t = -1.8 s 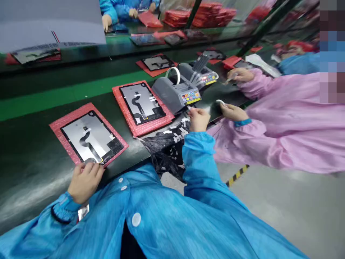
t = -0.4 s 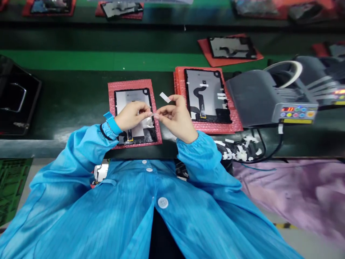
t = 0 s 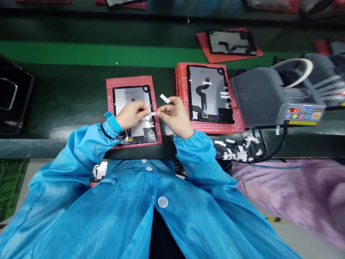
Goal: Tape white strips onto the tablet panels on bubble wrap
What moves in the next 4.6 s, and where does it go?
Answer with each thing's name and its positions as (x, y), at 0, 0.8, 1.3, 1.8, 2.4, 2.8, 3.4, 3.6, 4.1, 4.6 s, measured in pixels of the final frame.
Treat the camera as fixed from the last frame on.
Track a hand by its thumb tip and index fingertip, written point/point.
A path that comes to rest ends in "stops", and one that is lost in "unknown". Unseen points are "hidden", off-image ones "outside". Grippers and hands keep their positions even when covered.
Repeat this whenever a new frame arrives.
black-framed silver tablet panel: (135, 115) (135, 115) (135, 115) (135, 115) (135, 115) (135, 115) (144, 112) (179, 100) (212, 98) (212, 98)
red bubble wrap sleeve: (134, 112) (134, 112) (134, 112) (134, 112) (134, 112) (134, 112) (144, 109) (180, 99) (215, 96) (204, 95)
black-framed silver tablet panel: (231, 42) (231, 42) (231, 42) (231, 42) (231, 42) (231, 42) (231, 42) (231, 42) (231, 42) (162, 38)
red bubble wrap sleeve: (229, 46) (229, 46) (229, 46) (229, 46) (229, 46) (229, 46) (229, 46) (229, 46) (229, 46) (158, 45)
white tape strip: (164, 99) (159, 103) (154, 108) (151, 110) (150, 111) (150, 111) (162, 101) (198, 93) hidden hidden
white tape strip: (153, 114) (152, 116) (152, 115) (152, 115) (152, 115) (164, 111) (191, 100) (198, 98) hidden hidden
left hand: (151, 111)/(146, 115) (147, 113)/(145, 117) (148, 104)/(147, 106) (147, 107)/(145, 111) (145, 109)/(144, 110) (147, 113)/(146, 114) (121, 108)/(121, 110) (146, 95)/(145, 98) (178, 81)/(175, 86) (156, 64)/(155, 68)
right hand: (151, 112)/(164, 103) (153, 114)/(159, 104) (152, 112)/(157, 110) (152, 109)/(155, 112) (156, 110)/(156, 112) (158, 121)/(151, 113) (171, 101)/(166, 100) (210, 89)/(203, 88) (215, 53)/(210, 56) (177, 34)/(182, 30)

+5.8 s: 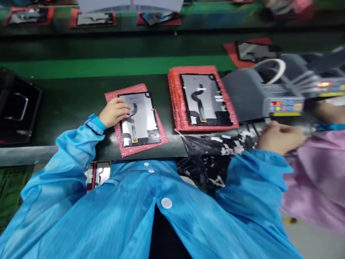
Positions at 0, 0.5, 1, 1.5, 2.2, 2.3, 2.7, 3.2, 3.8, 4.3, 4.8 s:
white tape strip: hidden (163, 104) (134, 108) (134, 107) hidden hidden hidden (137, 108) hidden hidden hidden
white tape strip: hidden hidden hidden hidden hidden (272, 122) (291, 121) (300, 120) (162, 104) (161, 104) (162, 107)
white tape strip: hidden hidden hidden hidden hidden hidden hidden (268, 118) (154, 121) stops
left hand: (130, 116)/(130, 118) (130, 117)/(135, 116) (130, 118)/(136, 116) (130, 117)/(136, 116) (135, 111)/(140, 108) (140, 112)/(144, 109) (156, 143)/(151, 140) (142, 144)/(139, 150) (157, 120)/(151, 121) (150, 117)/(146, 120) (149, 118)/(147, 120)

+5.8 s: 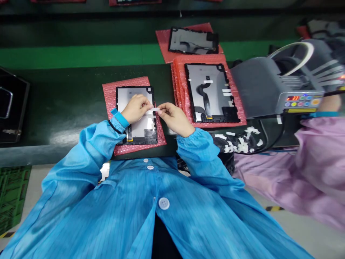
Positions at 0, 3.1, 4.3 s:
black-framed silver tablet panel: (194, 42) (136, 29) (144, 121)
red bubble wrap sleeve: (189, 44) (129, 33) (143, 119)
white tape strip: (155, 109) hidden (232, 86)
left hand: (152, 106)/(147, 109) (131, 41)/(141, 56) (134, 115)/(130, 114)
right hand: (156, 112)/(157, 110) (155, 34)/(156, 32) unknown

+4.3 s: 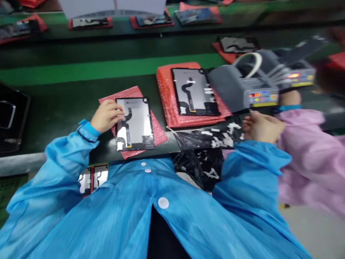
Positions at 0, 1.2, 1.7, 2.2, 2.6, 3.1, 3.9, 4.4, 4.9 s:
white tape strip: hidden hidden hidden hidden (264, 113) (273, 111) (160, 106) (156, 112) (155, 111)
white tape strip: hidden hidden hidden hidden hidden (247, 111) (152, 120) (149, 124) (149, 124)
left hand: (125, 119)/(122, 118) (126, 125)/(129, 120) (126, 124)/(129, 120) (125, 120)/(131, 114) (133, 116)/(135, 113) (142, 116)/(144, 114) (151, 119)/(144, 123) (145, 122)/(143, 126) (146, 124)/(143, 125)

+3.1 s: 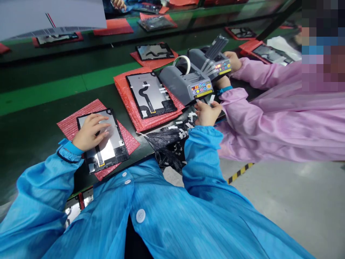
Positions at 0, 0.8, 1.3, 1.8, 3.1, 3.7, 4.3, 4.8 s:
red bubble wrap sleeve: (98, 140) (101, 137) (101, 137) (101, 137) (101, 137) (101, 137) (106, 137) (106, 144)
black-framed silver tablet panel: (154, 52) (154, 52) (154, 52) (154, 52) (154, 52) (154, 52) (103, 61) (94, 64)
red bubble wrap sleeve: (154, 56) (154, 56) (154, 56) (154, 56) (154, 56) (154, 56) (103, 69) (96, 70)
white tape strip: (212, 99) (115, 120) (119, 123) (120, 122) (115, 131) (115, 131) (110, 129) (110, 129)
white tape strip: (197, 102) (117, 133) (120, 135) stops
left hand: (108, 130)/(111, 128) (116, 132)/(112, 137) (116, 134)/(115, 138) (117, 135)/(114, 137) (113, 128)/(114, 131) (113, 131)/(113, 132) (92, 105)/(91, 106) (90, 92)/(92, 94)
right hand: (199, 100)/(211, 103) (115, 132)/(125, 120) (122, 133)/(124, 124) (121, 134)/(124, 124) (120, 129)/(121, 130) (122, 129)/(122, 130) (122, 68)/(122, 69) (109, 60)/(108, 63)

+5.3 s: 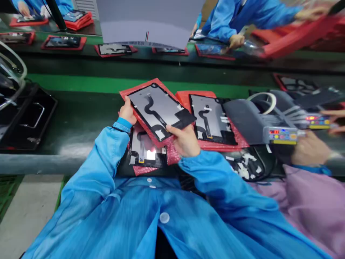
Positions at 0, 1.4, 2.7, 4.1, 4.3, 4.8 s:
black-framed silver tablet panel: (160, 111) (152, 138) (150, 137) (144, 136) (145, 139) (145, 139)
red bubble wrap sleeve: (157, 113) (151, 138) (149, 137) (143, 137) (144, 140) (144, 140)
white tape strip: hidden hidden hidden (303, 152) (300, 145) (178, 126)
white tape strip: hidden hidden hidden (270, 146) (258, 143) (164, 138)

